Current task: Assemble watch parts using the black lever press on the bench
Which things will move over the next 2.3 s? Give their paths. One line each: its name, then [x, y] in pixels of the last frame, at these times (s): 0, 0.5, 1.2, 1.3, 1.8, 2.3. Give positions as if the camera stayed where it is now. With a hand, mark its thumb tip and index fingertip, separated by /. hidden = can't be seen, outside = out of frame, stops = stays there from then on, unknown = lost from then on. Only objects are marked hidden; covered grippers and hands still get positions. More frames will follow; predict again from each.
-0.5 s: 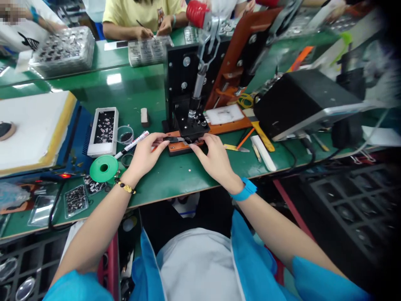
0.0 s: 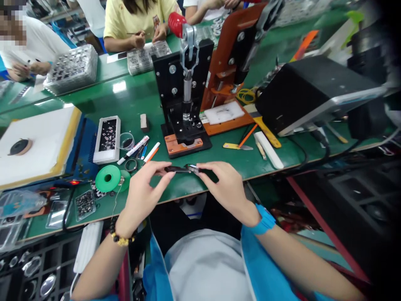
black watch strap with metal end: [185, 169] [203, 167] [204, 188] [202, 190] [203, 190] [207, 188]
left hand: [220, 174]/[220, 167] [261, 172]/[247, 175] [238, 186]/[241, 170] [236, 187]/[238, 173] stops
right hand: [246, 173]/[245, 169] [247, 181]/[247, 165] [245, 197]/[243, 187] [243, 199]/[240, 190] [250, 192]/[240, 189] [247, 195]/[242, 185]

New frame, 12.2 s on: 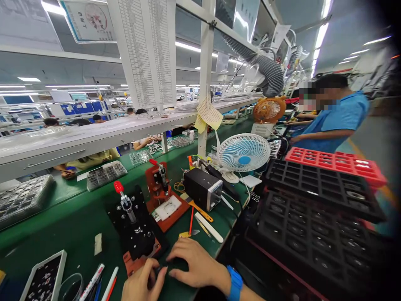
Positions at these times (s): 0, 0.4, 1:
black watch strap with metal end: [159, 268] [170, 260] [167, 267]
left hand: [211, 273]/[206, 274] [212, 276]/[208, 269] [215, 277]/[206, 286]

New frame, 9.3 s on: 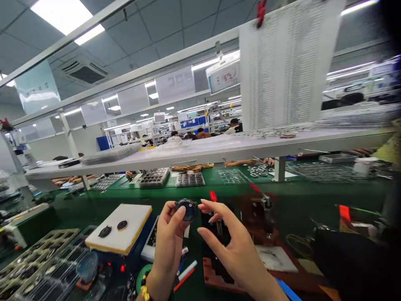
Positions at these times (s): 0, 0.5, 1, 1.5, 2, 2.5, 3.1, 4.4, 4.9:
round black watch case: [186, 210] [217, 203] [218, 203] [218, 204] [217, 207] stops
left hand: [234, 209]/[229, 208] [253, 210]/[250, 209] [251, 204]/[248, 208] [251, 205]/[248, 209] [251, 204]/[247, 209] [251, 208]/[249, 209] stops
right hand: [250, 225]/[249, 204] [258, 212]/[253, 202] [258, 202]/[251, 198] [258, 203]/[252, 201] [256, 205]/[251, 209] [257, 204]/[253, 207] [258, 205]/[253, 207] [256, 206]/[253, 207] [258, 206]/[256, 209]

